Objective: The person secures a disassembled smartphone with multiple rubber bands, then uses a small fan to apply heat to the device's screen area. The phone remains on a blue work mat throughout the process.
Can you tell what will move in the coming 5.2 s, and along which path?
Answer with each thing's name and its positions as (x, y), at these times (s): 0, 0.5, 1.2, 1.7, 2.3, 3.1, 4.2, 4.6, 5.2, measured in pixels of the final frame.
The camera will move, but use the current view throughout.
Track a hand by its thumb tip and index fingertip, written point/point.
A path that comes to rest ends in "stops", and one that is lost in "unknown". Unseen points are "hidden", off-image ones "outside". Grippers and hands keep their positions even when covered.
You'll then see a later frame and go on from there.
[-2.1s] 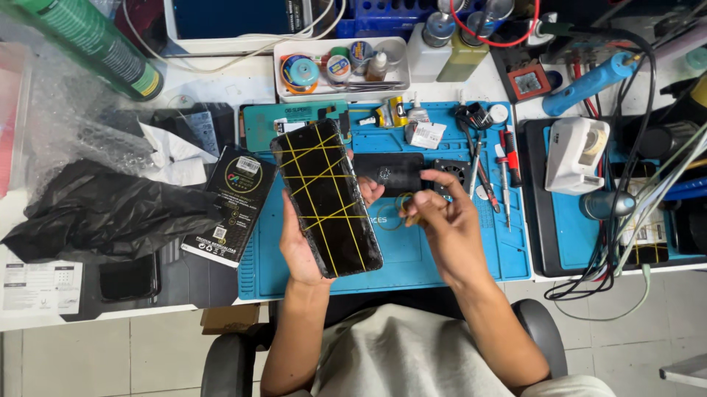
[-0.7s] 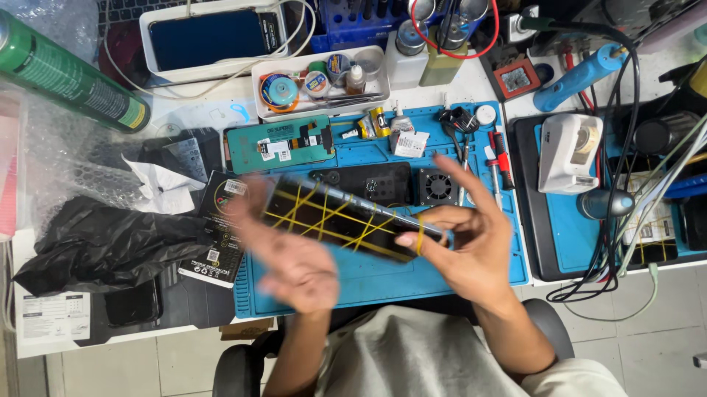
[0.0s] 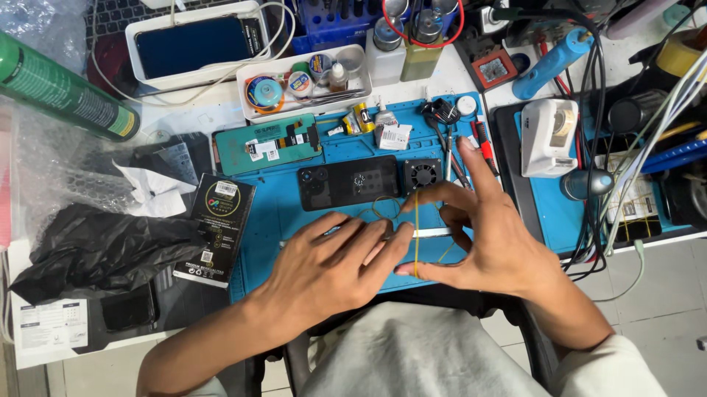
smartphone wrapped in yellow rubber bands: (370, 235) (374, 214) (375, 179) (388, 180) (358, 194) (358, 211) (357, 207) (344, 212) (350, 210)
yellow rubber band: (416, 234) (402, 221) (445, 140) (444, 148) hidden hidden hidden hidden hidden
left hand: (387, 254)/(398, 227) (381, 235)/(392, 205) (363, 166)/(347, 146) (400, 184)/(399, 158) (378, 197)/(384, 161) (385, 245)/(381, 182) (384, 251)/(370, 163) (371, 265)/(367, 170) (374, 255)/(367, 163)
right hand: (411, 269)/(467, 144) (399, 265)/(454, 124) (455, 188)/(575, 103) (423, 136)/(422, 130) (402, 224)/(431, 140) (411, 245)/(415, 174) (438, 251)/(405, 167) (468, 167)/(464, 160) (470, 167)/(461, 202)

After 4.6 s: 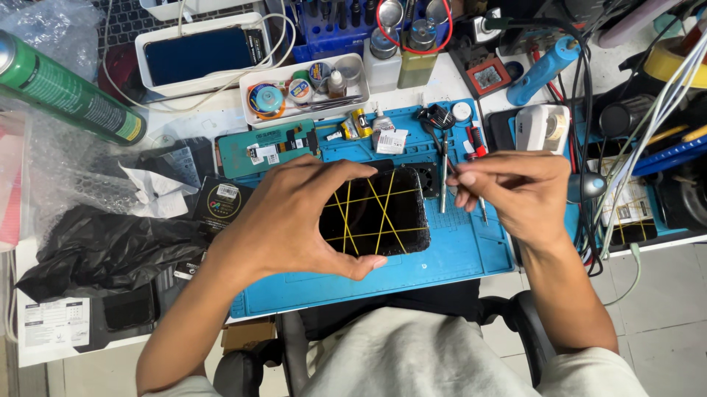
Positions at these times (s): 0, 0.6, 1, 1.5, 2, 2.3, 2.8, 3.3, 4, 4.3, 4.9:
smartphone wrapped in yellow rubber bands: (348, 214) (353, 212) (351, 185) (315, 209) (307, 202) (291, 227) (296, 204) (343, 200) (368, 206) (362, 211) (350, 209)
left hand: (373, 266)/(370, 174) (376, 257)/(370, 167) (375, 217)/(392, 178) (255, 213)/(326, 156) (263, 194)/(323, 168) (252, 201)/(309, 187) (273, 194)/(292, 153) (300, 193)/(347, 165) (333, 207)/(370, 193) (332, 216)/(380, 214) (320, 218)/(360, 209)
right hand: (467, 172)/(463, 166) (469, 173)/(461, 207) (396, 215)/(397, 197) (369, 250)/(362, 239) (413, 234)/(415, 232) (468, 201)/(458, 224) (425, 207)/(435, 158) (433, 210)/(435, 154) (417, 226)/(428, 98) (401, 217)/(390, 89) (399, 227)/(381, 101)

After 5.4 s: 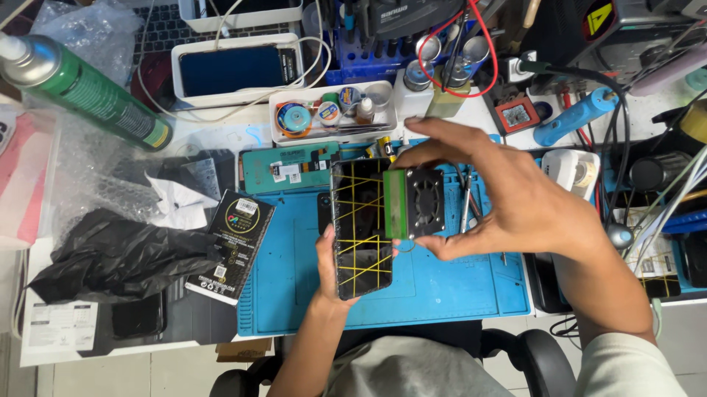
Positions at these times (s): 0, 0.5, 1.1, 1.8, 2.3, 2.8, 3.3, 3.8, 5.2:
smartphone wrapped in yellow rubber bands: (362, 228) (357, 223) (360, 228) (364, 224) (347, 216) (368, 230) (381, 233) (370, 224) (376, 233)
small black and green fan: (414, 203) (378, 230) (383, 208) (403, 174) (393, 274) (382, 225) (398, 168) (388, 256) (404, 195)
left hand: (328, 222)/(378, 215) (333, 224)/(381, 213) (335, 228)/(388, 220) (327, 225)/(384, 213) (319, 233)/(371, 192) (340, 241)/(395, 218) (348, 244)/(399, 225) (337, 232)/(398, 220) (337, 235)/(398, 223)
right hand: (422, 246)/(422, 120) (397, 271)/(362, 162) (395, 252)/(379, 144) (407, 224)/(410, 96) (418, 313)/(350, 219) (405, 269)/(379, 153) (403, 214)/(418, 96) (412, 288)/(361, 206) (416, 237)/(409, 118)

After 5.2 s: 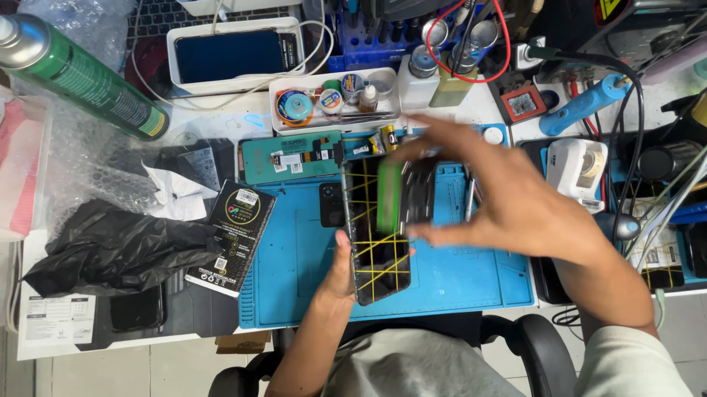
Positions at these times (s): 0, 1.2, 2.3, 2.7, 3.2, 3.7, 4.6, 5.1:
smartphone wrapped in yellow rubber bands: (376, 229) (361, 220) (366, 207) (372, 216) (365, 212) (369, 211) (369, 214) (371, 216)
small black and green fan: (407, 196) (406, 281) (394, 292) (397, 172) (396, 239) (389, 285) (397, 156) (402, 163)
left hand: (336, 232)/(398, 220) (321, 226)/(383, 204) (325, 221)/(387, 194) (332, 224)/(392, 217) (334, 221)/(393, 217) (327, 215)/(391, 234) (329, 217)/(389, 211) (333, 217)/(389, 213)
right hand: (417, 237)/(412, 115) (432, 317)/(363, 232) (422, 328)/(338, 239) (394, 215)/(406, 83) (404, 279)/(362, 166) (422, 322)/(345, 228) (395, 203)/(399, 73) (402, 209)/(402, 92)

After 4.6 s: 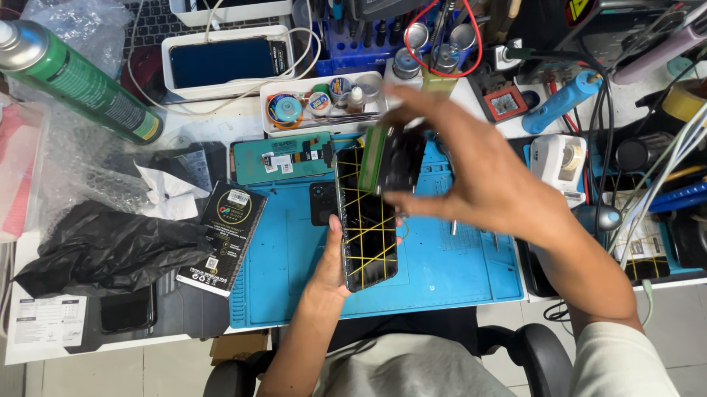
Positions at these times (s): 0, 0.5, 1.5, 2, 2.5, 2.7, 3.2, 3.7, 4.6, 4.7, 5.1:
smartphone wrapped in yellow rubber bands: (368, 218) (370, 220) (319, 244) (255, 283) (278, 279) (281, 269) (299, 250) (342, 222) (371, 203) (370, 199) (393, 218)
small black and green fan: (391, 160) (396, 166) (338, 240) (236, 295) (305, 354) (314, 242) (293, 253) (375, 168) (414, 207) (402, 261) (461, 163)
left hand: (328, 221)/(388, 216) (332, 221)/(388, 218) (279, 255)/(332, 221) (212, 311)/(268, 249) (229, 302)/(296, 240) (228, 285)/(297, 236) (247, 265)/(310, 225) (291, 221)/(367, 195) (321, 187)/(394, 183) (322, 184)/(399, 177) (348, 203)/(420, 206)
right hand: (391, 206)/(392, 79) (397, 212)/(396, 98) (359, 272)/(342, 168) (279, 313)/(204, 233) (336, 372)/(292, 326) (332, 276)/(329, 195) (316, 296)/(296, 222) (378, 211)/(423, 115) (401, 249)/(441, 184) (393, 298)/(424, 237) (432, 207)/(516, 134)

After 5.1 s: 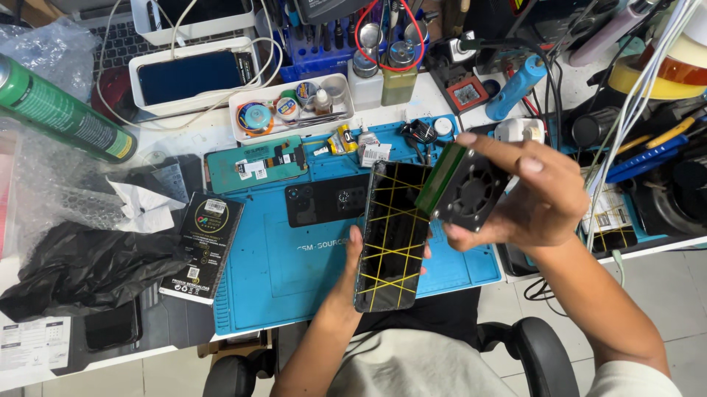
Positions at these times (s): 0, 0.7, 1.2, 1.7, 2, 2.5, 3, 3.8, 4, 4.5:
smartphone wrapped in yellow rubber bands: (393, 236) (385, 232) (389, 235) (386, 236) (390, 222) (382, 226) (385, 227) (387, 216) (384, 228) (389, 224)
small black and green fan: (463, 185) (414, 220) (427, 198) (424, 177) (381, 297) (391, 241) (416, 180) (378, 316) (404, 208) (375, 249)
left hand: (347, 226)/(419, 220) (344, 220)/(405, 216) (348, 224)/(412, 224) (344, 231)/(411, 229) (341, 222)/(408, 223) (340, 220)/(407, 218) (342, 218)/(410, 217) (337, 219)/(408, 215) (343, 217)/(410, 218) (340, 210)/(411, 208)
right hand: (437, 229)/(518, 158) (402, 264)/(455, 192) (406, 241)/(473, 176) (407, 235)/(468, 155) (386, 338)/(410, 278) (395, 289)/(420, 209) (405, 228)/(459, 151) (389, 344)/(405, 300) (390, 252)/(442, 178) (373, 286)/(412, 231)

